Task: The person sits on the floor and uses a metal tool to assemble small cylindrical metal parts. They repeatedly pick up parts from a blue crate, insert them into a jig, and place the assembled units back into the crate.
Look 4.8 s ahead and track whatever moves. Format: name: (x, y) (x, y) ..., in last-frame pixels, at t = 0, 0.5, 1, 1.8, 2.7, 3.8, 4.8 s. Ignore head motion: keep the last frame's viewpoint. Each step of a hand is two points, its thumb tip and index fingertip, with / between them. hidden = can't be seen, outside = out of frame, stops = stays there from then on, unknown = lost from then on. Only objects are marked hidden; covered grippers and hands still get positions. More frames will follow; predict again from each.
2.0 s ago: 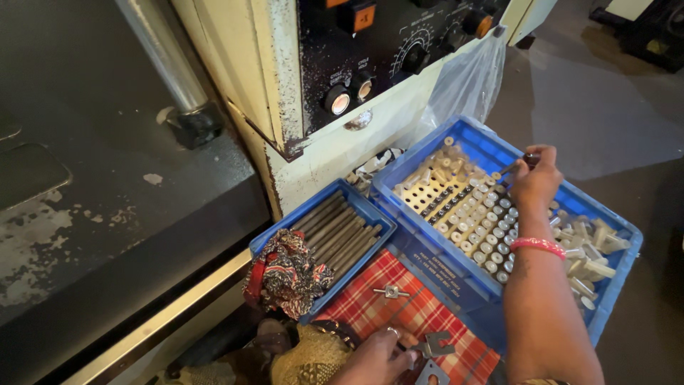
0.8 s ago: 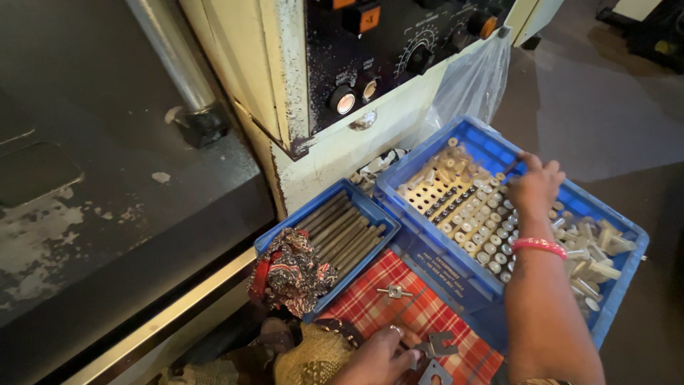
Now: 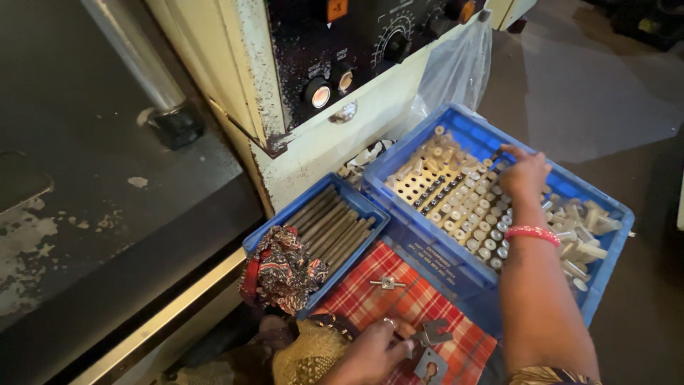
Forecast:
long dark metal rod: hidden hidden hidden hidden (419, 320) (417, 354) (416, 287)
short metal rod stub: (402, 339) (403, 339) hidden hidden hidden (369, 380) (313, 331)
left hand: (411, 345)/(406, 335) (411, 344)/(408, 337) (407, 337)/(407, 331) (397, 329)/(399, 318) (399, 347)/(376, 326) outside/(368, 382) (368, 339)/(352, 338)
right hand: (512, 171)/(507, 147) (502, 182)/(498, 156) (500, 157)/(499, 142) (309, 241)/(303, 235) (443, 320)/(447, 306) (447, 350)/(446, 334) (426, 287)/(433, 275)

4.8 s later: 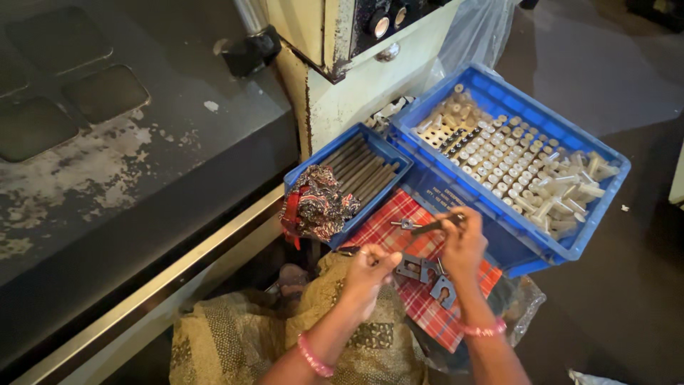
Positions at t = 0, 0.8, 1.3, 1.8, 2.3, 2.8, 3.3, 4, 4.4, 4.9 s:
long dark metal rod: (436, 225) (417, 204) (398, 242) (400, 254) stops
left hand: (397, 258)/(383, 259) (382, 254)/(384, 248) (379, 260)/(378, 250) (377, 260)/(375, 250) (376, 262)/(374, 250) (270, 262)/(281, 253) outside (109, 347)/(105, 342) (263, 257)/(269, 249) (270, 265)/(274, 261)
right hand: (449, 218)/(455, 208) (415, 204)/(413, 195) (390, 261)/(387, 245) (392, 275)/(402, 253) (419, 281)/(413, 261) (418, 276)/(414, 260) (409, 269)/(406, 250) (414, 274)/(413, 261) (420, 286)/(415, 269) (435, 253)/(430, 244)

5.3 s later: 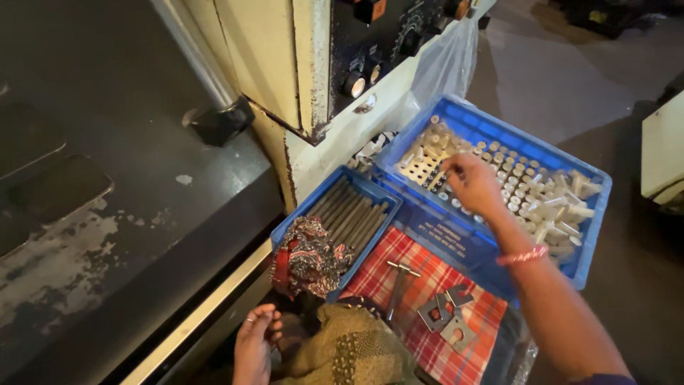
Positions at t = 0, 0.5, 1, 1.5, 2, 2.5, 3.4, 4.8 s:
translucent plastic cap: hidden (461, 142) (451, 152) (450, 149) (466, 148) (468, 149) hidden hidden
translucent plastic cap: hidden hidden hidden hidden hidden hidden (430, 153) (454, 157)
left hand: (267, 313)/(271, 309) (265, 309)/(267, 304) (265, 304)/(268, 299) (264, 304)/(266, 300) (268, 301)/(270, 296) stops
right hand: (449, 173)/(445, 168) (466, 142)/(460, 141) (456, 154)/(453, 149) (450, 151)/(450, 147) (470, 148)/(470, 149) (463, 155)/(471, 143) (429, 159)/(428, 154) (458, 155)/(459, 153)

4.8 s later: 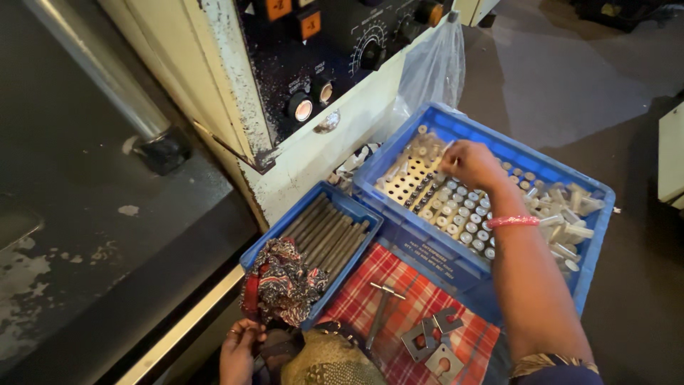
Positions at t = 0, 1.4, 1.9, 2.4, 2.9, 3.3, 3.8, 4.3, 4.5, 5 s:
translucent plastic cap: hidden (408, 166) (438, 166) (435, 174) (435, 183) hidden hidden hidden hidden hidden
translucent plastic cap: hidden hidden hidden hidden hidden hidden (396, 175) (426, 176) (427, 182) (427, 187)
left hand: (252, 326)/(255, 323) (255, 328)/(259, 328) (254, 326)/(257, 324) (255, 325)/(259, 324) (256, 327)/(259, 326) (258, 327)/(261, 325) (261, 327)/(262, 330) (266, 323)/(268, 327) (265, 326)/(268, 326) (260, 325)/(264, 326)
right hand: (443, 168)/(444, 165) (409, 179)/(408, 168) (440, 172)/(439, 163) (443, 178)/(441, 173) (437, 186)/(442, 167) (413, 179)/(413, 170) (406, 184)/(396, 182) (428, 177)/(427, 169) (431, 183)/(431, 177) (426, 189)/(427, 169)

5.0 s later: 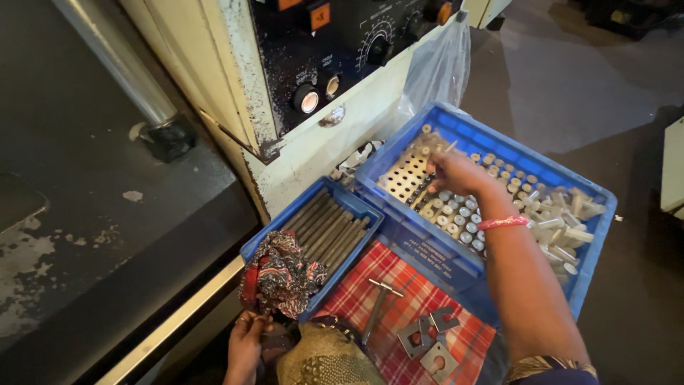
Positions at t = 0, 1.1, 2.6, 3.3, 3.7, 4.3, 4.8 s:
translucent plastic cap: hidden (420, 183) (387, 188) (387, 192) hidden hidden hidden
translucent plastic cap: hidden hidden hidden hidden hidden (410, 159) (393, 183)
right hand: (431, 191)/(432, 171) (425, 184)/(423, 181) (399, 212)/(388, 202) (399, 199)/(388, 196) (424, 165)/(416, 156) (408, 173)/(402, 165) (396, 188)/(392, 182)

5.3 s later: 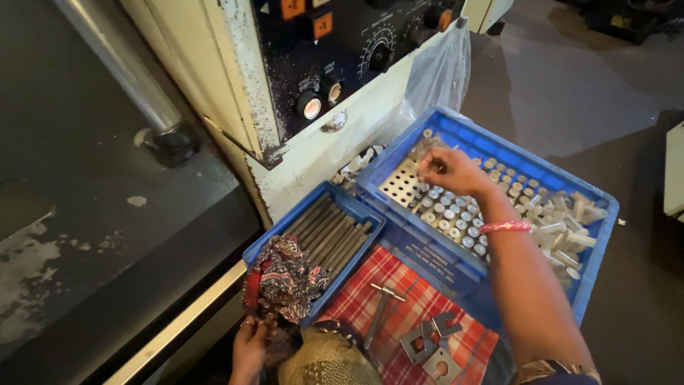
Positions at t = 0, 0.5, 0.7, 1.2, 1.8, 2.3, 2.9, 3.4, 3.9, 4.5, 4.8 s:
translucent plastic cap: (421, 180) (425, 185) (418, 198) (417, 203) hidden hidden hidden hidden hidden hidden hidden
translucent plastic cap: hidden hidden hidden hidden (418, 157) (420, 173) (420, 201) (420, 214) (418, 215) (413, 208) (421, 210)
left hand: (264, 321)/(269, 320) (266, 326)/(270, 322) (267, 324)/(271, 320) (268, 324)/(273, 319) (267, 324)/(271, 318) (267, 325)/(271, 320) (268, 318)/(270, 319) (269, 318)/(273, 314) (263, 323)/(265, 314) (165, 175)/(107, 152) (189, 113)/(145, 97)
right hand: (423, 178)/(422, 170) (426, 182)/(427, 175) (424, 198)/(423, 192) (421, 212)/(419, 193) (425, 166)/(415, 160) (420, 176)/(417, 168) (422, 203)/(423, 195) (423, 217)/(420, 212) (422, 222)/(424, 208) (421, 215)/(419, 206) (421, 218)/(428, 206)

